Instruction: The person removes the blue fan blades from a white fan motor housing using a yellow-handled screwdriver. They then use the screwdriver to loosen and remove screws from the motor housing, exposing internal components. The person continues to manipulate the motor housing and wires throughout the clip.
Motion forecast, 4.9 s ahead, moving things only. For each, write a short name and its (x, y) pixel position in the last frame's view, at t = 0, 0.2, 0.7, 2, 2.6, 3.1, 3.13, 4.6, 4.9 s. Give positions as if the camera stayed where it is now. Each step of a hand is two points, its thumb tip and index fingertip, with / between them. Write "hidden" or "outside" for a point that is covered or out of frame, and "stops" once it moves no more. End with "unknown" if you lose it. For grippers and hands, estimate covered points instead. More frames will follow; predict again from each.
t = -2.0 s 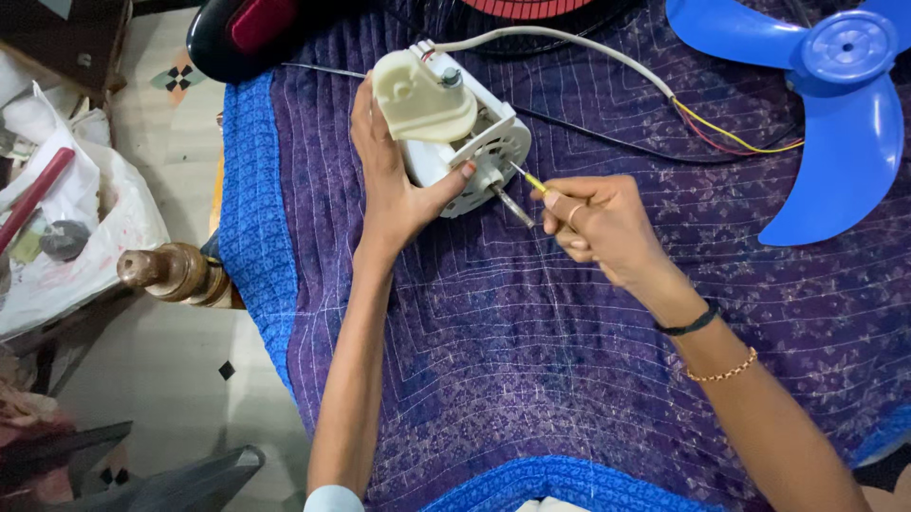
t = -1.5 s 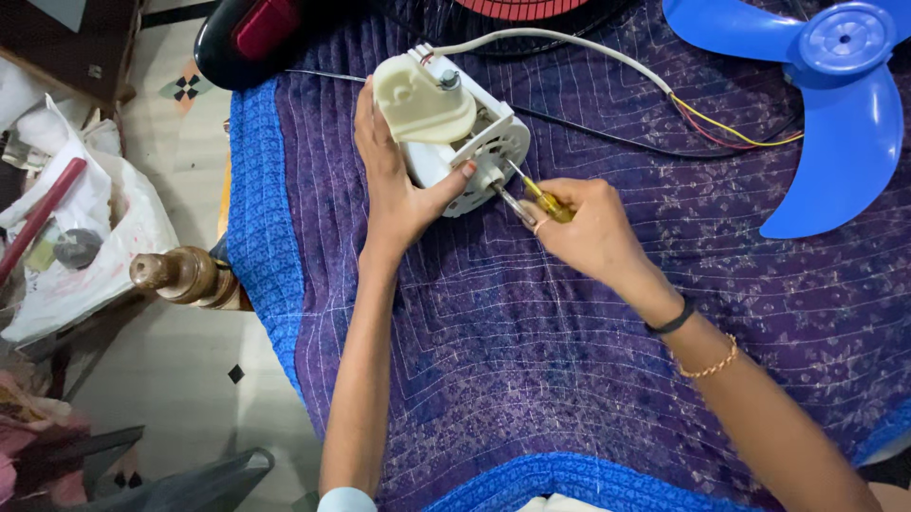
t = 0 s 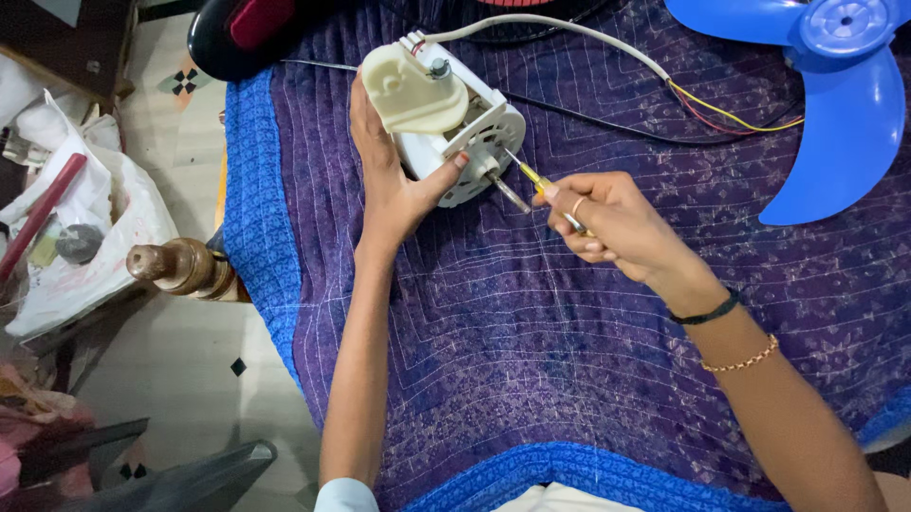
right hand: (552, 196)/(538, 209) (552, 197)/(545, 184) (550, 202)/(548, 201) (551, 195)/(555, 183) (556, 183)/(536, 200) (547, 185)/(543, 173) (548, 184)/(542, 175) (547, 193)/(549, 178) (546, 193)/(550, 186)

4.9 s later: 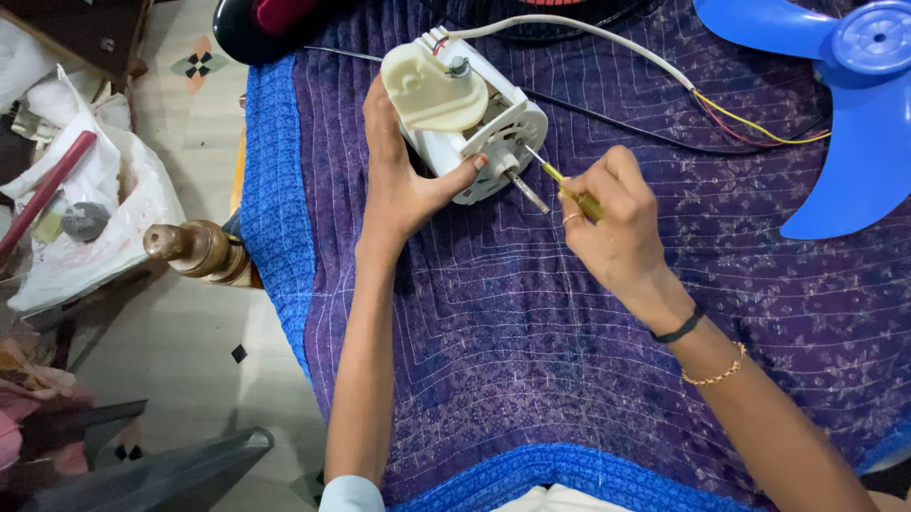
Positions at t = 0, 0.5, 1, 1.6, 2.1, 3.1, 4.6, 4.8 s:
left hand: (480, 163)/(403, 68) (482, 163)/(399, 73) (481, 165)/(397, 75) (478, 165)/(386, 79) (568, 231)/(567, 214) (561, 169)/(576, 158) (564, 175)/(565, 171) (570, 177)/(567, 171)
right hand: (567, 192)/(572, 184) (564, 201)/(577, 166) (587, 198)/(583, 175) (591, 204)/(585, 186) (579, 208)/(577, 194) (580, 197)/(583, 192) (587, 210)/(587, 186) (587, 210)/(587, 176)

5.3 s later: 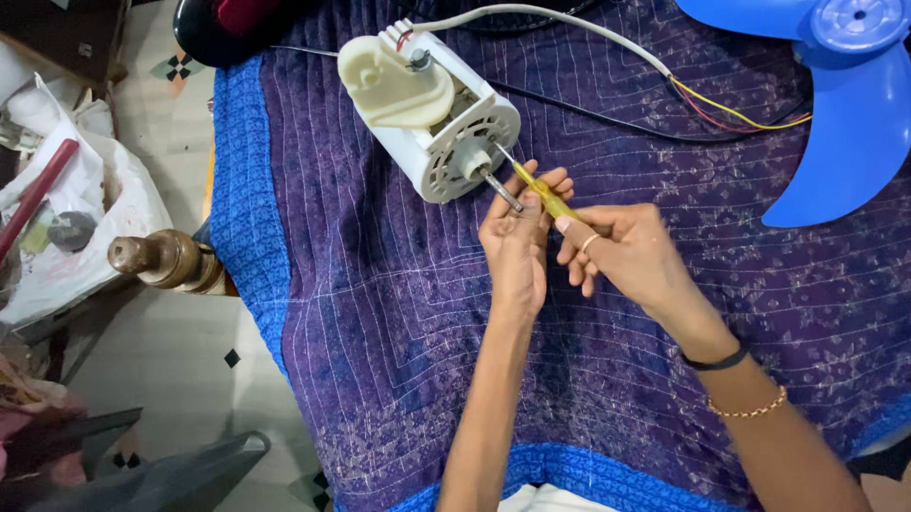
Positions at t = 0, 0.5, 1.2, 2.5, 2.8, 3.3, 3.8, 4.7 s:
yellow-handled screwdriver: (544, 193) (548, 193) (554, 191) (547, 187) (556, 192) (534, 257) (436, 323) (339, 186)
left hand: (533, 192)/(533, 167) (548, 196)/(540, 176) (548, 188)/(544, 177) (539, 191)/(548, 169) (541, 187)/(550, 172) (544, 247)/(553, 243) (434, 350)/(457, 331) (349, 180)/(359, 161)
right hand: (567, 223)/(557, 237) (567, 222)/(567, 203) (568, 219)/(587, 201) (571, 207)/(564, 211) (566, 212)/(577, 199) (572, 183)/(576, 169) (499, 156)/(504, 142) (492, 149)/(493, 150)

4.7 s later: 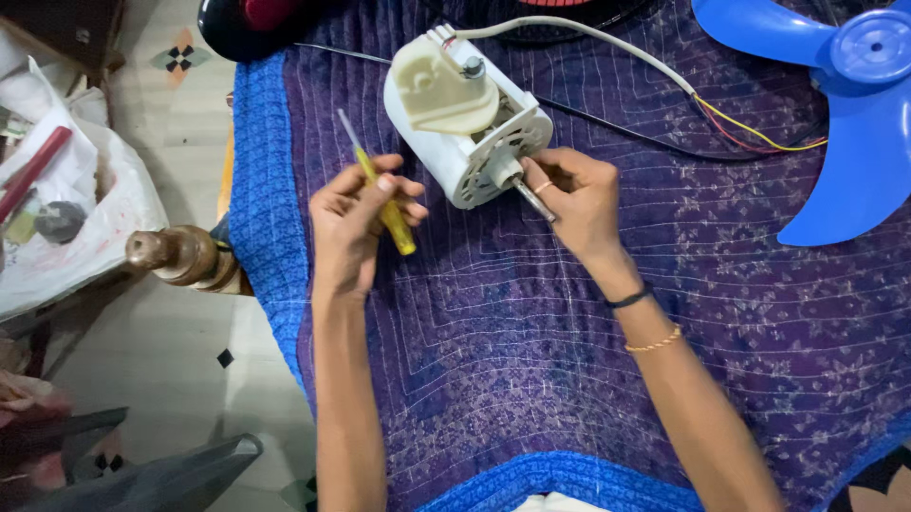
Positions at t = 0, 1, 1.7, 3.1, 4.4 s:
yellow-handled screwdriver: (379, 186) (585, 201) (574, 200) (585, 187) (607, 202)
left hand: (390, 181)/(399, 163) (517, 200)/(539, 204) (516, 182)/(560, 151) (572, 196)/(579, 186) (597, 199)/(605, 186)
right hand: (529, 160)/(528, 161) (623, 233)/(608, 227) (603, 232)/(590, 229) (628, 226)/(611, 199) (616, 226)/(628, 190)

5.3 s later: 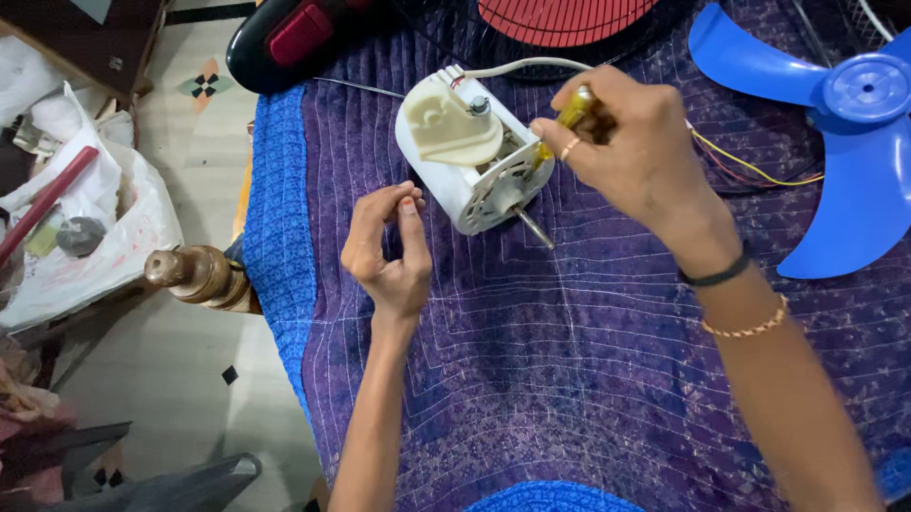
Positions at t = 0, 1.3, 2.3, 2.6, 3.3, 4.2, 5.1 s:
yellow-handled screwdriver: (561, 125) (593, 207) (587, 187) (584, 185) (570, 225) stops
left hand: (407, 196)/(409, 184) (487, 234)/(488, 224) (487, 234)/(489, 225) (491, 238)/(492, 228) (489, 235)/(493, 226) (494, 241)/(496, 230) (523, 255)/(524, 246)
right hand: (545, 130)/(570, 114) (609, 216)/(599, 201) (606, 201)/(593, 180) (608, 195)/(590, 178) (583, 228)/(571, 255) (581, 224)/(570, 253) (571, 228)/(560, 235)

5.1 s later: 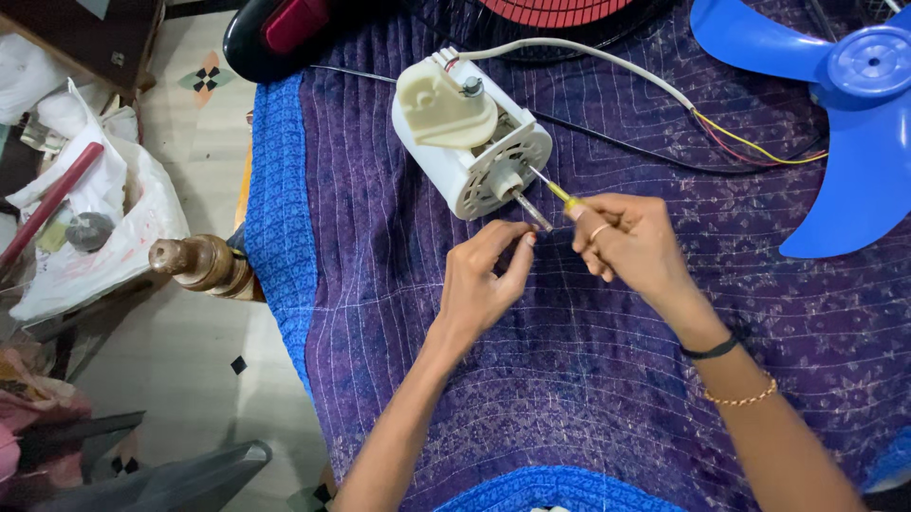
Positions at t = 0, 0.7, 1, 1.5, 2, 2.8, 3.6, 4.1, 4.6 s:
yellow-handled screwdriver: (572, 205) (560, 213) (575, 212) (569, 206) (552, 201) (568, 189) (584, 168) (586, 202) (584, 201)
left hand: (529, 239)/(529, 230) (537, 244)/(538, 235) (531, 240)/(532, 231) (526, 238)/(525, 230) (523, 235)/(522, 226) (513, 230)/(513, 220) (494, 224)/(496, 217) (497, 226)/(496, 215) (506, 227)/(507, 217)
right hand: (578, 210)/(566, 219) (555, 223)/(569, 209) (563, 221)/(574, 201) (563, 211)/(568, 199) (544, 191)/(540, 161) (535, 173)/(535, 174) (548, 171)/(547, 178) (577, 209)/(576, 199) (569, 202)/(569, 192)

